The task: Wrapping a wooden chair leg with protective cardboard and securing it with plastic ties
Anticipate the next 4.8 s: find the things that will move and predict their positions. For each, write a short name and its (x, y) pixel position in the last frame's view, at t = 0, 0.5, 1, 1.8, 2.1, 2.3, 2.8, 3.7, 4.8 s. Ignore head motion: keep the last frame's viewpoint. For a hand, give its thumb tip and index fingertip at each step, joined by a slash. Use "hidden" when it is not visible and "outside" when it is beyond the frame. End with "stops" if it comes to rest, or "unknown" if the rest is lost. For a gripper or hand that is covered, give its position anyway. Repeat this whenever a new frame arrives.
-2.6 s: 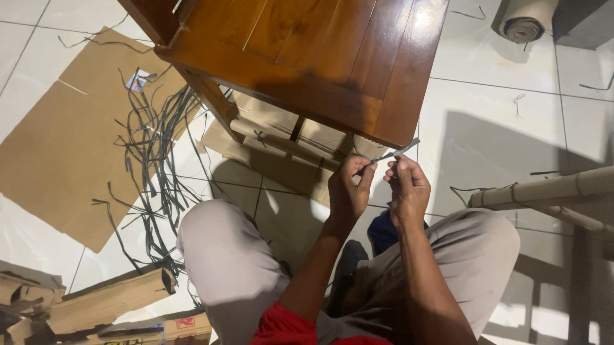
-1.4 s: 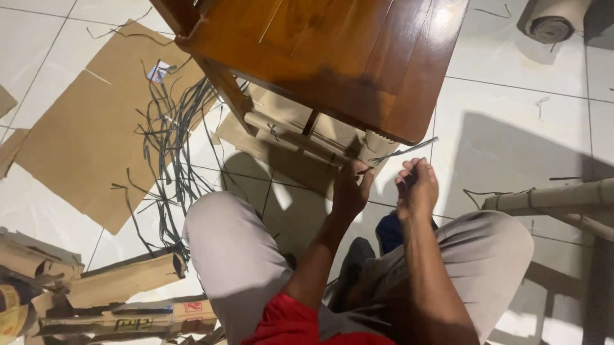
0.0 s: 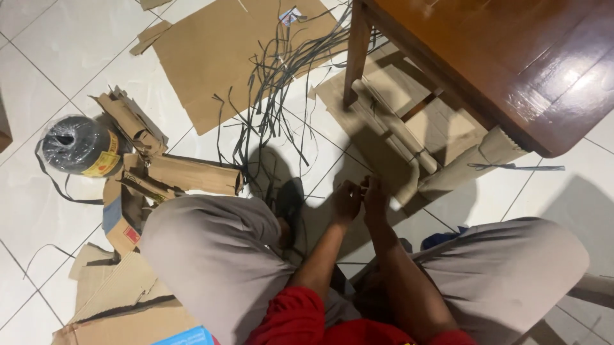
bunch of dark plastic ties: (263, 75) (263, 75) (263, 75) (263, 75) (271, 69) (277, 68) (264, 59) (334, 182) (333, 185)
left hand: (359, 187)/(357, 192) (352, 187)/(351, 190) (318, 154)/(319, 155) (278, 90)/(264, 85) (286, 68)/(259, 61) (279, 67)/(275, 69) (268, 61)/(272, 63) (335, 183)/(328, 181) (330, 180)/(326, 179)
right hand: (370, 175)/(366, 177) (361, 202)/(361, 195) (339, 217)/(347, 200) (332, 257)/(343, 225) unknown

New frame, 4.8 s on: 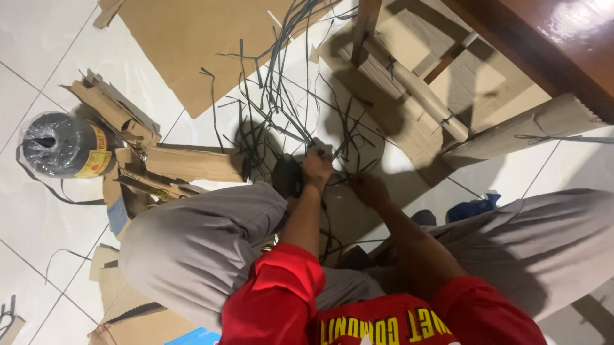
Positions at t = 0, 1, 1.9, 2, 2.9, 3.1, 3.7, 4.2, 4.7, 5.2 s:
bunch of dark plastic ties: (331, 158) (332, 151) (342, 143) stops
dark plastic tie: hidden (346, 168) (387, 149) (394, 151) (463, 171) (486, 148) (483, 140) (480, 142) (474, 158) (474, 167)
left hand: (328, 154)/(323, 153) (338, 143)/(336, 140) (368, 129)/(367, 133) (376, 127)/(374, 132) (445, 141)/(444, 139) (460, 132)/(459, 126) (461, 132)/(461, 130) (461, 128)/(460, 132) (454, 151)/(453, 151) (475, 161)/(470, 160)
right hand: (352, 183)/(353, 181) (360, 177)/(361, 172) (403, 166)/(398, 171) (413, 174)/(407, 177) (495, 195)/(492, 200) (518, 169)/(514, 175) (517, 139)/(511, 142) (506, 147)/(500, 151) (511, 163)/(501, 169) (486, 171)/(481, 175)

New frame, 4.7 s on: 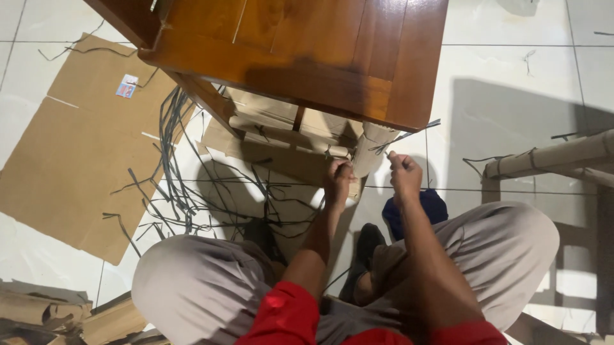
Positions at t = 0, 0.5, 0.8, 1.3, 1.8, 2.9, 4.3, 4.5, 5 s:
left hand: (350, 164)/(350, 162) (369, 164)/(366, 164) (369, 163)/(365, 163) (364, 162)/(359, 163) (372, 160)/(367, 162) (373, 170)/(367, 166) (362, 171)/(370, 168) stops
right hand: (394, 153)/(391, 161) (380, 169)/(379, 173) (386, 173)/(385, 170) (386, 171)/(382, 168) (373, 175)/(371, 171) (371, 165)/(375, 166) (370, 174)/(369, 170) (370, 176)/(369, 172) (380, 170)/(377, 164)

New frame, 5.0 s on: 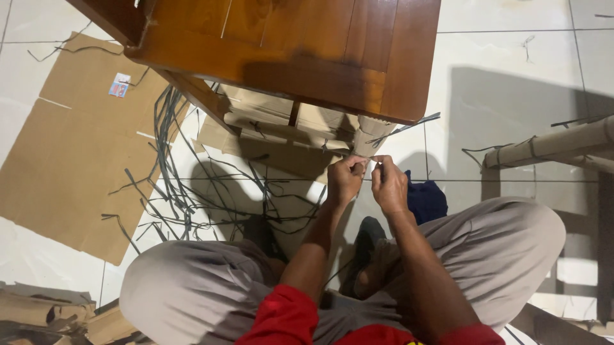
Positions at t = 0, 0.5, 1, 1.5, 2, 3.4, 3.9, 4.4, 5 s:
right hand: (377, 168)/(374, 162) (376, 167)/(373, 159) (370, 164)/(367, 161) (371, 160)/(370, 162) (373, 161)/(371, 162) (383, 156)/(385, 157) (385, 154)/(387, 156) (373, 170)/(378, 175) (382, 157)/(384, 165)

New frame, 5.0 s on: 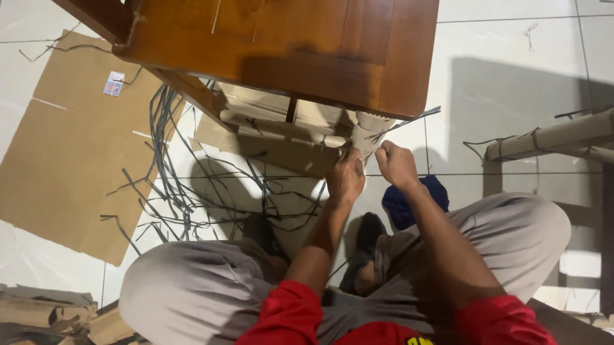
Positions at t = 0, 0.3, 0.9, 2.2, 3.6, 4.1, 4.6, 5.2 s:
right hand: (381, 152)/(384, 159) (383, 157)/(383, 141) (376, 160)/(375, 157) (374, 157)/(370, 157) stops

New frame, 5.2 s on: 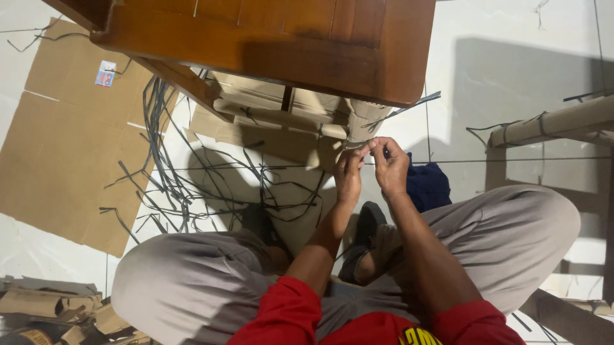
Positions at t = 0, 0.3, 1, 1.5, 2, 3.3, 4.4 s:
dark plastic tie: (365, 144) (364, 144) (365, 143) (368, 143) (373, 144) (373, 141) (378, 140)
right hand: (372, 143)/(370, 145) (375, 141)/(371, 145) (373, 142)/(370, 146) (374, 147)/(372, 147) (385, 143)/(381, 146) (391, 137)/(387, 142) (408, 133)/(405, 137)

